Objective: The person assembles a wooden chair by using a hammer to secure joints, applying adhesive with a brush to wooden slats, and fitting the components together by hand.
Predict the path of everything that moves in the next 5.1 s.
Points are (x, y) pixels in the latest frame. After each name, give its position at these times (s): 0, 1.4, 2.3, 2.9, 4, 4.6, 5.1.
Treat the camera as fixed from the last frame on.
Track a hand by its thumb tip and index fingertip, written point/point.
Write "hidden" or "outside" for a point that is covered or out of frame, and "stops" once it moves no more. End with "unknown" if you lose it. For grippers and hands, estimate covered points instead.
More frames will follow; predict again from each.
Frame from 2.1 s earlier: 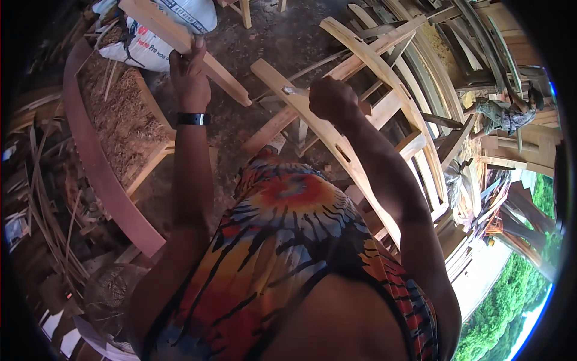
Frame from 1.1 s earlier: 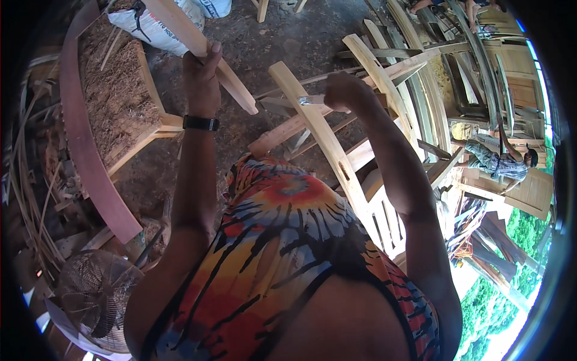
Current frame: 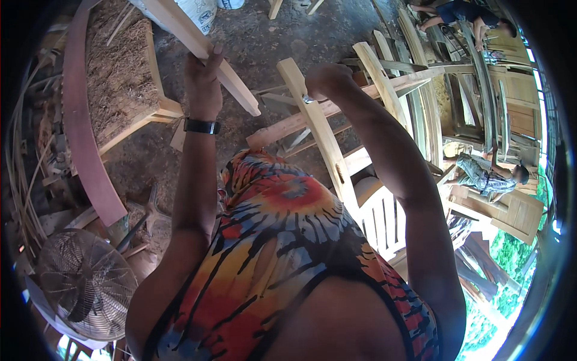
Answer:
flat wooden glue spreader stick: (320, 92) (397, 171) (373, 178) (363, 187) (383, 175) (400, 79) (398, 76)
wooden chair rail with tenon ends: (206, 52) (302, 38) (363, 66) (351, 66) (356, 71) stops
left hand: (221, 48)/(214, 51) (297, 47)/(290, 35) (339, 75)/(333, 65) (323, 73)/(320, 66) (302, 156)/(298, 147) (257, 124)/(249, 123) (231, 123)/(228, 128)
right hand: (319, 92)/(317, 86) (401, 192)/(402, 183) (382, 196)/(380, 184) (372, 205)/(370, 193) (387, 194)/(388, 186) (405, 84)/(405, 80) (400, 78)/(399, 75)

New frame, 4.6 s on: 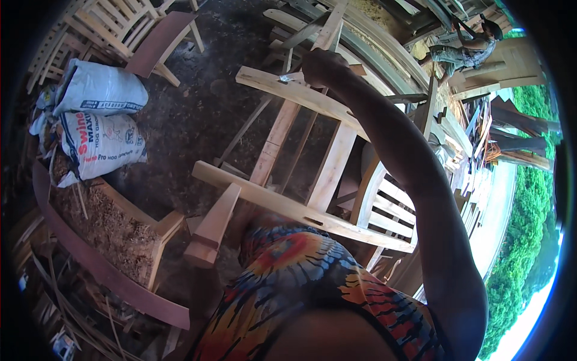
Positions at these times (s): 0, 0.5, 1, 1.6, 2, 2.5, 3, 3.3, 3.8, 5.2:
flat wooden glue spreader stick: (307, 76) (302, 72) (305, 70) (301, 70) (311, 73) (322, 74) (420, 207) (411, 317) (374, 353) (439, 268)
wooden chair rail with tenon ends: hidden hidden hidden hidden hidden hidden (379, 348) (379, 348) (379, 348) (416, 223)
left hand: (231, 212)/(226, 213) (215, 222)/(216, 225) (217, 224)/(218, 227) (214, 223)/(214, 227) (217, 222)/(219, 226) (212, 215)/(212, 221) (261, 216)/(250, 209) (316, 222)/(301, 211) (369, 274)/(366, 268) (421, 231)/(425, 225)
right hand: (315, 77)/(312, 70) (305, 74)/(303, 69) (310, 64)/(309, 60) (295, 75)/(294, 71) (313, 76)/(312, 69) (324, 78)/(324, 68) (409, 227)/(411, 222) (404, 316)/(401, 317) (369, 351)/(364, 355) (425, 280)/(436, 275)

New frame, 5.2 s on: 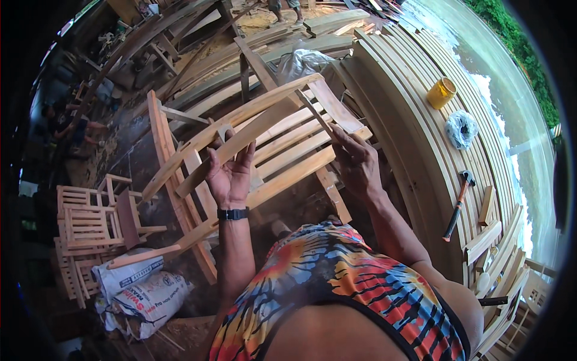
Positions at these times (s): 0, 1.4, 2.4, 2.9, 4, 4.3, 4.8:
flat wooden glue spreader stick: (320, 120) (324, 138) (279, 135) (258, 128) (100, 157) (102, 163) (113, 166)
wooden chair rail with tenon ends: (238, 142) (254, 148) (108, 177) (108, 181) (116, 167) (107, 170) (120, 169)
left hand: (208, 152)/(215, 142) (213, 167)/(221, 154) (113, 165)/(113, 170) (114, 169)/(115, 175) (133, 156)/(136, 163) (128, 157)/(128, 160) (146, 168)/(139, 170)
right hand: (337, 146)/(332, 127) (349, 157)/(340, 140) (289, 157)/(285, 142) (266, 147)/(264, 133) (116, 150)/(104, 153) (116, 156)/(102, 159) (121, 172)/(125, 168)

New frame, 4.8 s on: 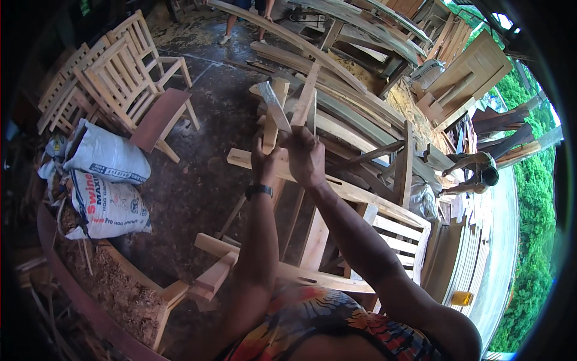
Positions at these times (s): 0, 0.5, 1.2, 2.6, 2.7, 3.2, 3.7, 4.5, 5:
flat wooden glue spreader stick: (278, 113) (279, 119) (317, 102) (249, 262) (246, 276) (242, 275) (252, 251) (215, 244) (234, 245)
left hand: (279, 143)/(267, 132) (277, 149)/(271, 138) (279, 146)/(273, 138) (300, 278)/(292, 276) (266, 293)/(257, 295) (231, 278)/(219, 267) (223, 279)/(214, 270) (217, 288)/(205, 270) (209, 288)/(205, 266)
right hand: (283, 134)/(287, 135) (282, 136)/(280, 137) (339, 120)/(330, 108) (293, 273)/(267, 261) (287, 284)/(262, 271) (288, 277)/(261, 269) (303, 233)/(273, 232) (244, 207)/(220, 219) (273, 212)/(241, 219)

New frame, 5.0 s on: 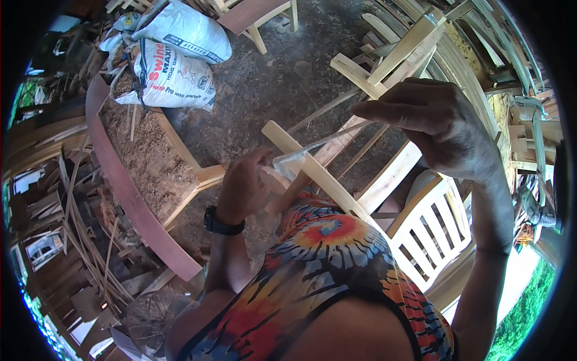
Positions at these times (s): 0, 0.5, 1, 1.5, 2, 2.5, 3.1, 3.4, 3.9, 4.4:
flat wooden glue spreader stick: (335, 136) (341, 156) (486, 57) (476, 56) (509, 96) (384, 228) (370, 224) (368, 227) (374, 232) (377, 228)
left hand: (261, 180)/(268, 155) (276, 178)/(270, 164) (278, 132)/(271, 117) (280, 136)/(275, 123) (244, 161)/(240, 152) (300, 199)/(296, 188) (325, 188)/(319, 160) (326, 185)/(320, 158) (327, 184)/(319, 163) (330, 187)/(322, 164)
right hand: (395, 123)/(363, 110) (404, 143)/(373, 134) (510, 93)/(500, 75) (497, 82)/(481, 60) (523, 132)/(523, 120) (395, 238)/(391, 227) (371, 237)/(373, 227) (363, 238)/(365, 232) (379, 246)/(379, 238) (383, 237)/(381, 235)

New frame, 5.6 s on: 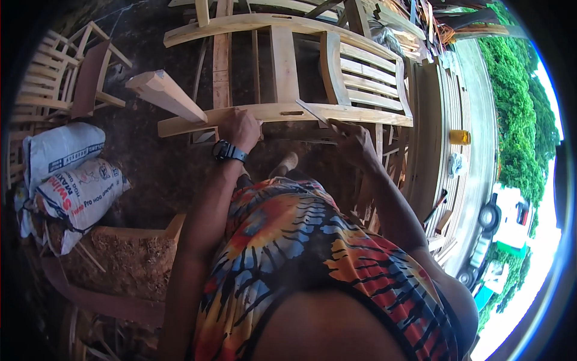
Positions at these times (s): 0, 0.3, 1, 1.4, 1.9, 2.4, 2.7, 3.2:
flat wooden glue spreader stick: (320, 117) (342, 126) (441, 223) (448, 207) (480, 159) (471, 142) (477, 147) (478, 182)
left hand: (261, 121)/(248, 122) (255, 120)/(240, 116) (249, 117)/(224, 118) (339, 163)/(326, 166) (348, 155)/(333, 150) (344, 136)/(330, 136) (358, 125)/(344, 122) (414, 133)/(406, 121)
right hand: (337, 131)/(333, 121) (350, 140)/(344, 130) (430, 229)/(431, 229) (443, 218)/(444, 215) (480, 162)/(477, 161) (465, 137)/(464, 135) (480, 151)/(478, 149) (475, 190)/(474, 185)

